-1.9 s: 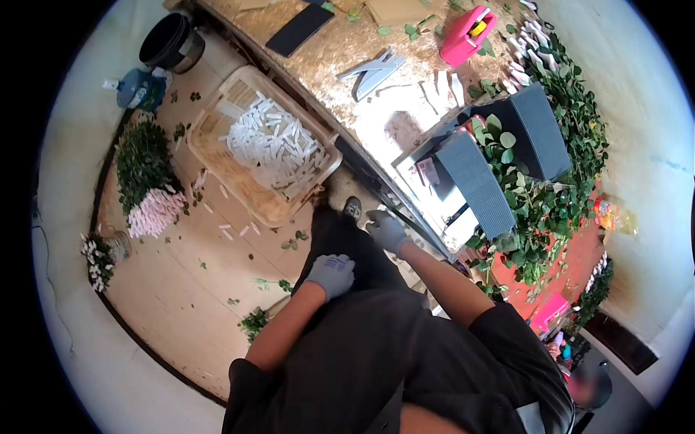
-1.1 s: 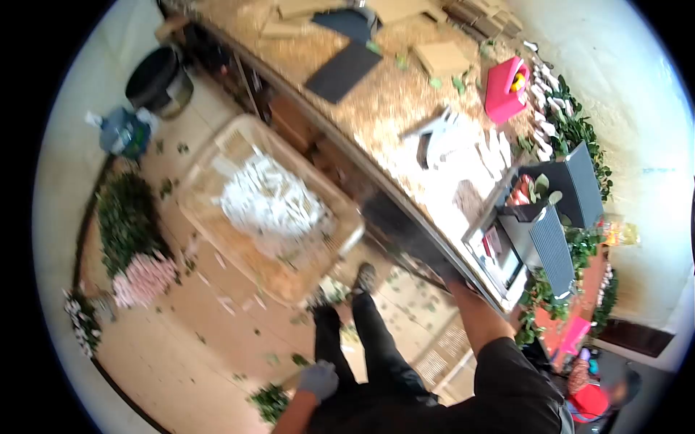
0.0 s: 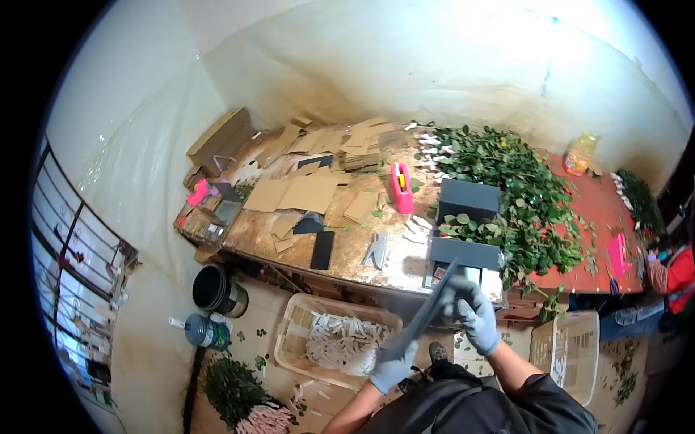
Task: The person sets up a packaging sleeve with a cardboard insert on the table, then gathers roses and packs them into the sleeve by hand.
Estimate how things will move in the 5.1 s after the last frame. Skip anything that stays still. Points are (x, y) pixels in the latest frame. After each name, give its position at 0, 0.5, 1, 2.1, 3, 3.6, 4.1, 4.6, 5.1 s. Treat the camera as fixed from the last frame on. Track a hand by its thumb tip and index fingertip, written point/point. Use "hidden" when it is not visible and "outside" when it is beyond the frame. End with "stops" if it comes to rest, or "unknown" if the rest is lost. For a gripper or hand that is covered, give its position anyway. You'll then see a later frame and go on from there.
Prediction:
black corrugated packaging sheet: (421, 312) (484, 142) (473, 169) (473, 196) (458, 219) (468, 226) (469, 221) (461, 237) (461, 235)
left hand: (417, 346)/(415, 331) (426, 199)/(423, 202) (436, 230)/(424, 232) (442, 254)/(425, 254) (439, 251)/(424, 253) (478, 210)/(468, 225) (461, 183)/(459, 191) (368, 217)/(358, 214) (369, 213)/(351, 194)
right hand: (455, 307)/(452, 285) (517, 188)/(506, 181) (505, 176)/(501, 170) (488, 200)/(491, 199) (449, 229)/(451, 230) (457, 235)/(456, 229) stops

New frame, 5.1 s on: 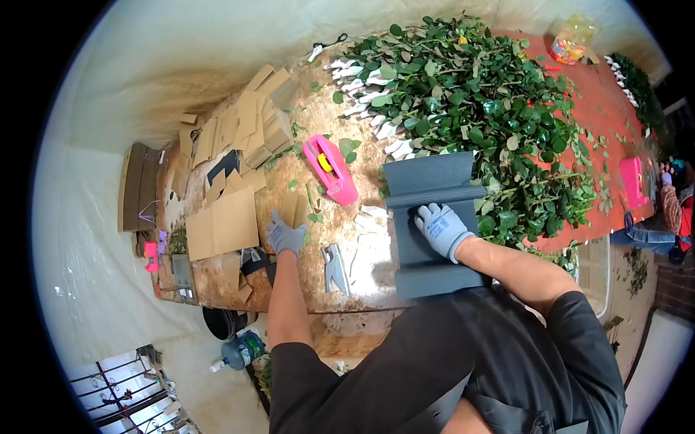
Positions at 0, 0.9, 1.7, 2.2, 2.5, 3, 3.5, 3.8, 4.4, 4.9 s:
small brown cardboard square: (292, 209) (341, 219) (366, 234) (422, 234) stops
leafy long-stemmed rose: hidden hidden hidden hidden hidden hidden hidden hidden (440, 83) (463, 64)
left hand: (305, 227)/(271, 211) (336, 224)/(317, 213) (359, 243)/(358, 232) (415, 240)/(414, 230) (412, 235)/(409, 227) (442, 282)/(428, 253) (433, 278)/(428, 260) (438, 278)/(436, 264) (431, 276)/(426, 265) (431, 279)/(426, 266)
right hand: (426, 229)/(422, 222) (426, 229)/(422, 221) (428, 228)/(422, 221) (434, 238)/(427, 225) (430, 225)/(440, 235) (429, 220)/(434, 221) (434, 220)/(436, 219) (406, 238)/(405, 226) (444, 88)/(442, 83) (476, 62)/(475, 59)

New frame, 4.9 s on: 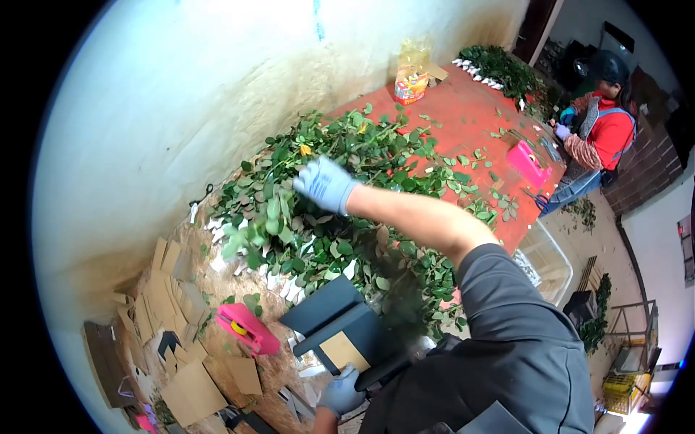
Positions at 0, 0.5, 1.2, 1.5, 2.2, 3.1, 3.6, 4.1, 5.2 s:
leafy long-stemmed rose: (299, 195) (369, 330) (392, 337) (395, 351) (394, 348) (394, 345) (394, 345) (394, 345) hidden
leafy long-stemmed rose: hidden hidden hidden hidden hidden hidden (336, 224) (343, 163) (384, 333)
white mesh bud sleeve: (221, 260) (288, 376) (331, 365) (345, 377) hidden hidden hidden hidden hidden
white mesh bud sleeve: hidden hidden hidden hidden hidden hidden hidden (281, 169) (337, 369)
left hand: (368, 387)/(360, 377) (373, 384)/(358, 375) (367, 392)/(358, 372) (334, 381)/(333, 373) (300, 398)/(294, 393) (360, 395)/(357, 376) stops
right hand: (308, 189)/(306, 185) (380, 327)/(376, 320) (347, 358)/(341, 353) (357, 366)/(354, 365) (355, 366)/(349, 363) (316, 227)/(315, 225) (329, 229)/(330, 226) (333, 166)/(326, 159) (352, 361)/(347, 357)

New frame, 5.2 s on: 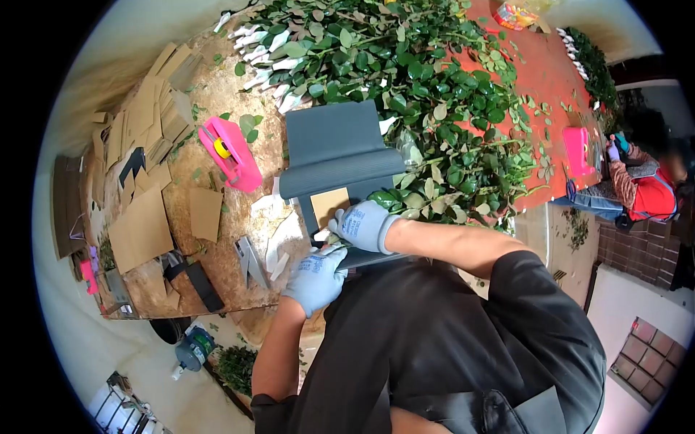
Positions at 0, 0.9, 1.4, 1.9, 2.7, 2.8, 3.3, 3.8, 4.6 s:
leafy long-stemmed rose: hidden hidden hidden hidden hidden hidden (374, 50) outside (400, 201)
white mesh bud sleeve: hidden hidden hidden hidden hidden hidden (292, 68) outside (326, 216)
left hand: (341, 269)/(345, 250) (314, 246)/(311, 241) (321, 276)/(315, 247) (348, 279)/(344, 244) (344, 278)/(341, 241) (344, 278)/(341, 241) (345, 274)/(343, 245) stops
right hand: (345, 230)/(339, 223) (349, 228)/(336, 220) (340, 234)/(339, 227) (341, 235)/(337, 230) (363, 55)/(361, 50) (363, 56)/(361, 54) (367, 58)/(363, 44) outside (406, 208)/(403, 199)

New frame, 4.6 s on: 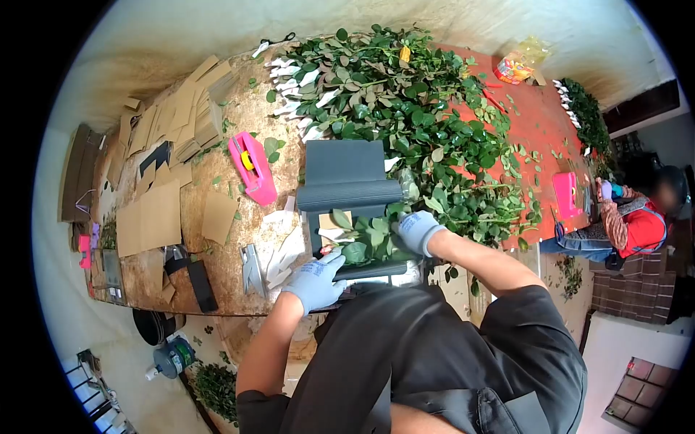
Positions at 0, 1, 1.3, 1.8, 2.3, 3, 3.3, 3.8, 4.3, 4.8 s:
leafy long-stemmed rose: hidden hidden hidden (374, 69) (374, 69) (404, 74) (398, 186) (391, 224) (391, 220) (387, 216)
white mesh bud sleeve: (328, 98) (328, 98) (328, 98) (328, 98) (328, 98) (328, 70) (314, 212) (328, 226) (326, 228) (324, 230)
left hand: (345, 283)/(341, 258) (338, 255)/(335, 232) (319, 244)/(313, 239) (307, 255)/(307, 241) (332, 262)/(337, 251) (334, 261)/(338, 248) (333, 261)/(337, 252) (332, 260)/(337, 253) (325, 241)/(325, 226) (305, 232)/(308, 230)
right hand: (401, 234)/(399, 227) (349, 240)/(341, 232) (349, 236)/(342, 231) (350, 238)/(338, 231) (329, 163)/(323, 152) (395, 81)/(395, 78) (403, 196)/(405, 190) (383, 234)/(382, 226) (355, 247)/(335, 220) (345, 224)/(342, 217)

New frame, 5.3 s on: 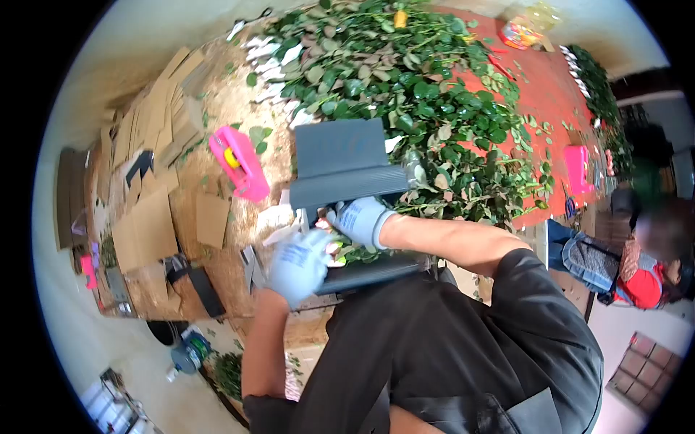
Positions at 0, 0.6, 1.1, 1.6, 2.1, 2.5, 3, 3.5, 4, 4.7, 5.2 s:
leafy long-stemmed rose: hidden hidden (375, 75) (393, 63) outside hidden hidden hidden hidden hidden hidden
leafy long-stemmed rose: hidden hidden hidden hidden hidden (377, 71) (417, 20) (401, 117) (407, 196) (400, 215) (402, 210)
white mesh bud sleeve: hidden hidden hidden hidden hidden hidden (292, 17) (267, 196) (327, 211) (316, 212) (278, 216)
left hand: (326, 258)/(326, 243) (328, 261)/(333, 244) (330, 262)/(338, 237) (333, 260)/(340, 237) (330, 259)/(338, 236) (332, 258)/(341, 239) (331, 259)/(337, 239) (329, 261)/(336, 241) (328, 261)/(336, 238) (327, 241)/(328, 225) (312, 211)/(310, 213)
right hand: (339, 226)/(339, 217) (325, 220)/(320, 205) (368, 77)/(367, 76) (392, 63)/(395, 62) outside (365, 75)/(366, 74) (421, 23)/(419, 13) (437, 105)/(420, 88) (427, 196)/(425, 184) (341, 221)/(337, 213) (346, 222)/(343, 213)

